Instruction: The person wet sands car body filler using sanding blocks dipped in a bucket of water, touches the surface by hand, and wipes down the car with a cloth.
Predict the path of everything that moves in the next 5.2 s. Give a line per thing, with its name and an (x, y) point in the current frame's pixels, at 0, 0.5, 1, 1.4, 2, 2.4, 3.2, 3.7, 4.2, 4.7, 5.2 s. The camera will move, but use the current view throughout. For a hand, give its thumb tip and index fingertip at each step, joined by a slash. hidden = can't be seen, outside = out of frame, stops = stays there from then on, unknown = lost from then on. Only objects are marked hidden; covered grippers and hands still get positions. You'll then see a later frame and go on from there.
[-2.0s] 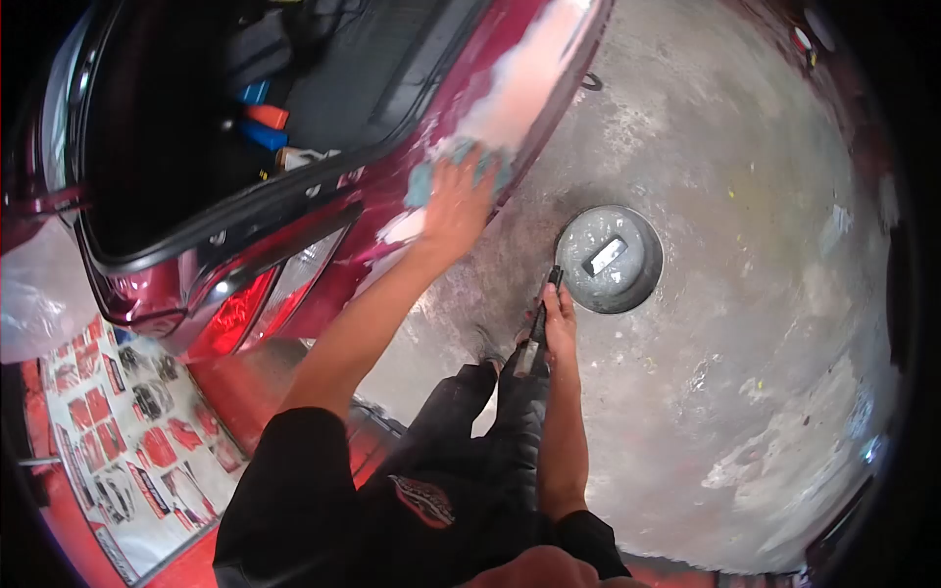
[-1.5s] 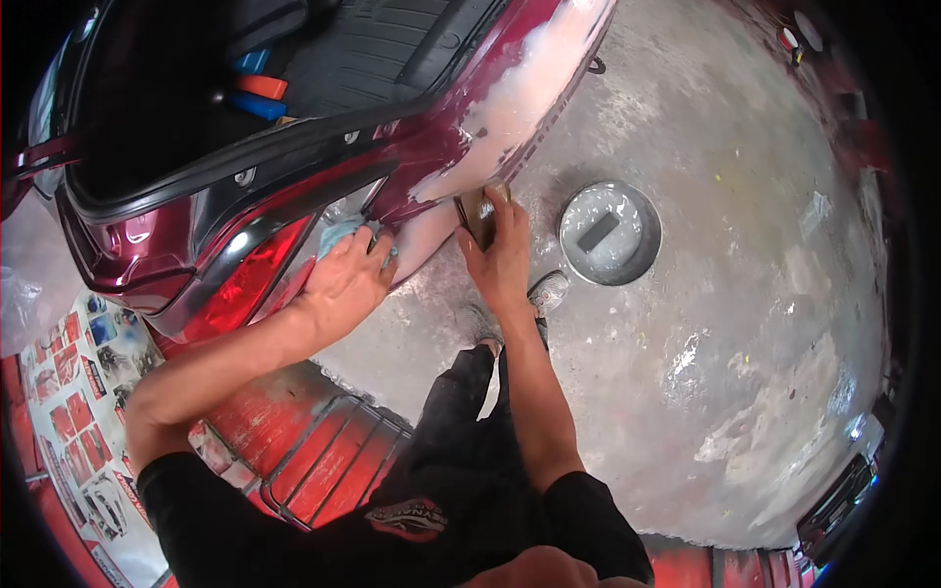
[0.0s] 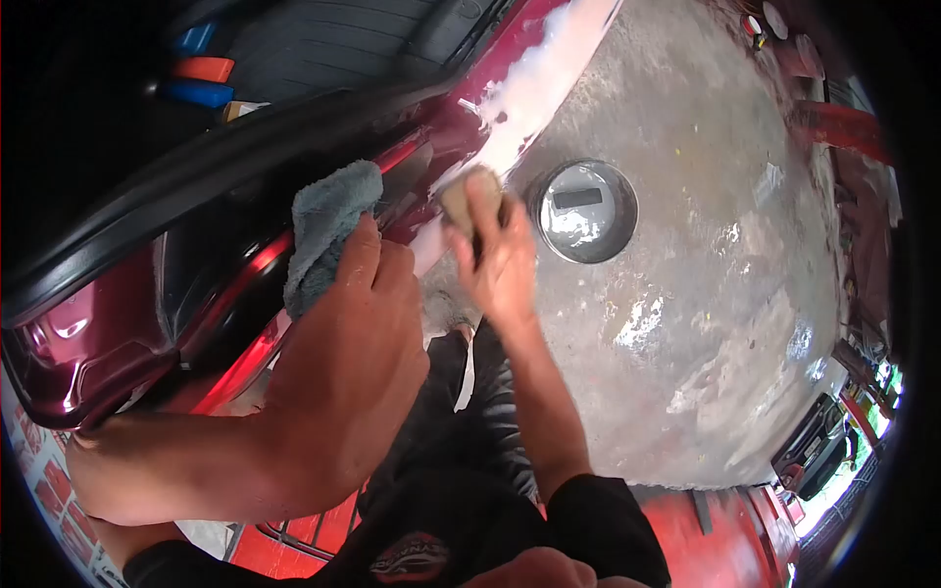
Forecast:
blue-grey cloth: (326, 223) (319, 219) (318, 205) (318, 206) (316, 202) (319, 204) (325, 196) (333, 192) (433, 214) (588, 227) hidden
wooden sanding block: (475, 210) (544, 160) (509, 185) (468, 221) (541, 174) (519, 178) (500, 211) (515, 187) (554, 259) (586, 256) (578, 218)
yellow-backed sandpaper sheet: (444, 207) (514, 137) hidden hidden hidden hidden hidden (490, 170) (559, 221) (597, 222) (567, 204)
left hand: (361, 357)/(351, 311) (356, 345)/(349, 331) (358, 335)/(354, 319) (351, 336)/(348, 326) (349, 335)/(347, 327) (352, 332)/(351, 320) (365, 326)/(358, 313) (359, 308)/(361, 296) (482, 249)/(484, 221) (615, 234)/(586, 232) (567, 205)/(557, 205)
right hand: (458, 228)/(484, 174) (519, 160)/(546, 123) (481, 194)/(511, 158) (442, 243)/(467, 193) (503, 183)/(529, 143) (490, 181)/(518, 141) (470, 193)/(511, 151) (487, 184)/(520, 147) (596, 199)/(548, 193) (629, 228)/(593, 212) (583, 206)/(600, 201)

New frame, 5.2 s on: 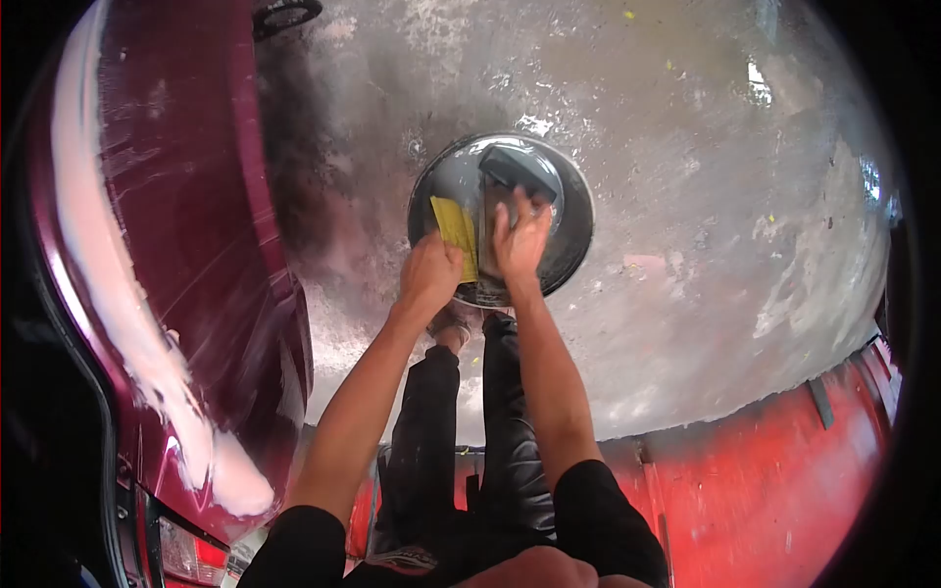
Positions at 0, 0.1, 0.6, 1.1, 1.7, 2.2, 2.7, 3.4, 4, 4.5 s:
blue-grey cloth: hidden hidden hidden (330, 522) (286, 572) (146, 579) (147, 586) stops
wooden sanding block: (496, 235) (482, 220) stops
black sanding block: (518, 173) (513, 166) (457, 265) (364, 423) (311, 507) (241, 419) (235, 396) (213, 359) (237, 453) (231, 389)
yellow-backed sandpaper sheet: (454, 238) (451, 237) (424, 282) (321, 477) (271, 552) (205, 475) (191, 455) (166, 425) (197, 498) (187, 449)
left hand: (449, 246)/(443, 245) (442, 245)/(439, 243) (414, 298)/(422, 281) (344, 502)/(277, 414) (270, 563)/(216, 498) outside outside outside outside outside
right hand: (495, 209)/(522, 183) (505, 189)/(527, 154) (438, 294)/(473, 237) (347, 498)/(337, 432) (274, 569)/(254, 517) (220, 477)/(175, 462) (208, 460)/(162, 440) (188, 435)/(141, 410) (213, 502)/(178, 490) (200, 452)/(158, 433)

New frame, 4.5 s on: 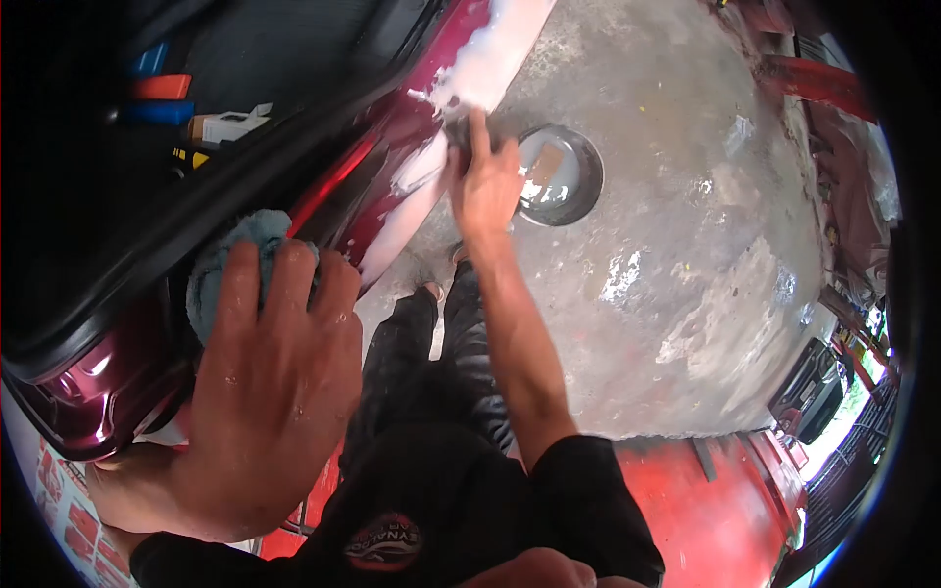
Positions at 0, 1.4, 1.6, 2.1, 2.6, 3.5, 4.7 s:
black sanding block: (470, 143) (467, 150) (466, 153) (468, 159) (431, 187) (428, 194) (474, 125)
yellow-backed sandpaper sheet: (462, 140) (460, 146) (459, 149) (460, 155) (420, 185) (416, 190) (462, 121)
left hand: (310, 353)/(306, 334) (305, 350)/(300, 326) (306, 346)/(306, 320) (310, 345)/(297, 324) (311, 343)/(306, 322) (319, 297)/(321, 297) (321, 314)/(321, 304)
right hand: (456, 152)/(478, 111) (456, 160)/(480, 122) (458, 162)/(479, 122) (455, 176)/(474, 134) (415, 209)/(431, 156) (408, 210)/(432, 161) (451, 133)/(469, 93)

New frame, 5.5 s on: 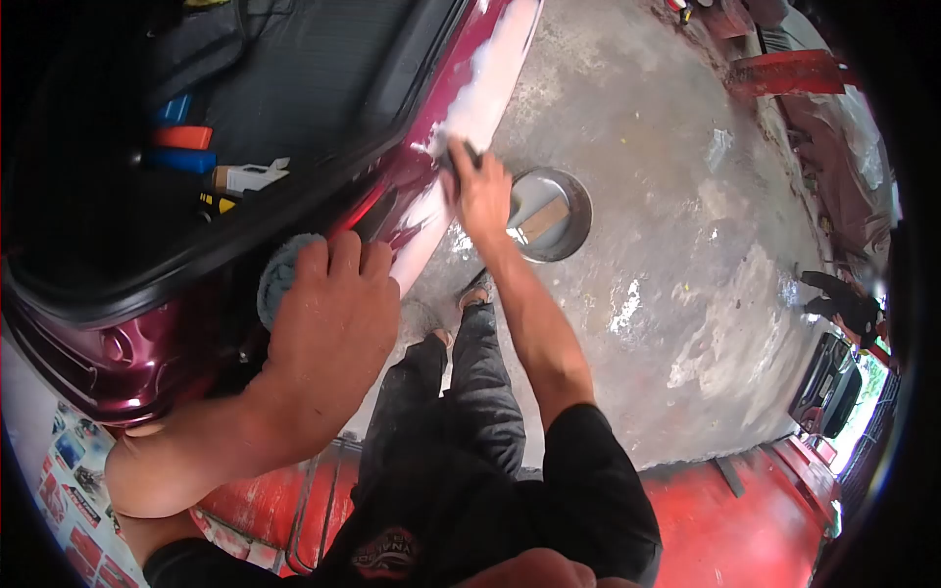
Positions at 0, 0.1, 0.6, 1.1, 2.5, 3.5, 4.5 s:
black sanding block: (462, 165) (461, 201) (463, 154) (461, 186) (461, 176) (440, 218) (416, 248)
yellow-backed sandpaper sheet: (453, 163) (451, 200) (451, 152) (451, 183) (452, 171) (431, 214) (407, 244)
right hand: (445, 174)/(452, 138) (444, 212)/(452, 175) (447, 166)/(455, 128) (440, 196)/(453, 159) (445, 187)/(462, 153) (421, 226)/(439, 188) (401, 258)/(409, 220)

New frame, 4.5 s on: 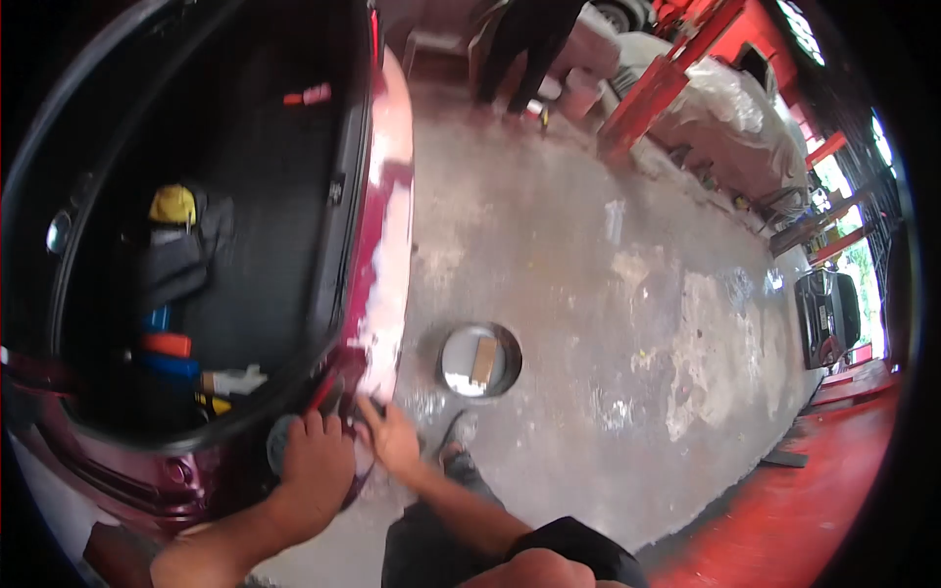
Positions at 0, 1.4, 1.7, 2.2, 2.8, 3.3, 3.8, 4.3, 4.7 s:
black sanding block: (370, 415) (377, 446) (373, 404) (387, 377) (375, 402) (386, 382) (378, 391) (400, 347) (393, 417)
yellow-backed sandpaper sheet: (363, 413) (371, 449) (366, 404) (381, 377) (368, 401) (380, 382) (373, 391) (393, 347) (387, 418)
right hand: (362, 425)/(360, 396) (380, 456)/(363, 408) (365, 414)/(370, 383) (378, 387)/(385, 361) (365, 415)/(370, 382) (373, 390)/(384, 360) (368, 403)/(374, 372) (390, 358)/(396, 331) (391, 432)/(378, 375)

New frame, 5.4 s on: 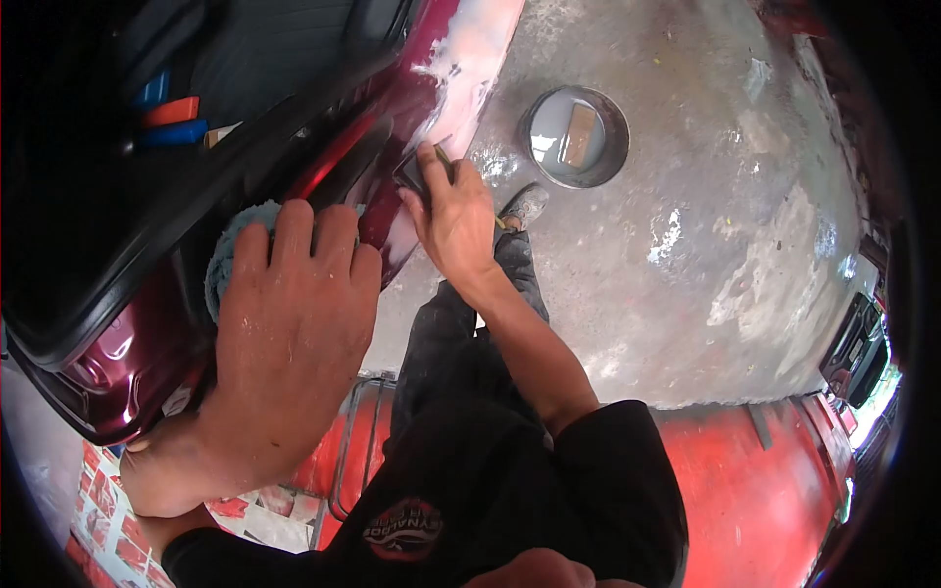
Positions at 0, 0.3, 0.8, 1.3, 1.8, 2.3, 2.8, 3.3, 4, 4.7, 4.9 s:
blue-grey cloth: (240, 253) (239, 256) (242, 257) (244, 255) (246, 254) (263, 269) (258, 266) (261, 268) (259, 269) (251, 267) (245, 262)
black sanding block: (428, 176) (469, 121) (469, 114) (461, 43) (453, 56) (445, 76) (454, 60) (464, 38) (451, 57) (432, 175) (476, 112)
yellow-backed sandpaper sheet: (416, 175) (460, 118) (459, 111) (453, 42) (443, 57) (435, 78) (444, 62) (453, 41) (440, 60) (420, 174) (466, 110)
left hand: (331, 288)/(331, 278) (323, 295)/(331, 274) (329, 294)/(331, 277) (332, 294)/(332, 279) (334, 290)/(335, 273) (334, 304)/(332, 285) (330, 303)/(326, 282) (330, 304)/(328, 282) (333, 305)/(330, 290) stops
right hand: (408, 193)/(424, 147) (444, 134)/(468, 94) (452, 128)/(462, 83) (445, 67)/(446, 26) (439, 73)/(433, 34) (438, 89)/(430, 53) (442, 71)/(435, 32) (453, 56)/(444, 12) (453, 71)/(431, 35) (415, 190)/(428, 139) (460, 122)/(479, 79)

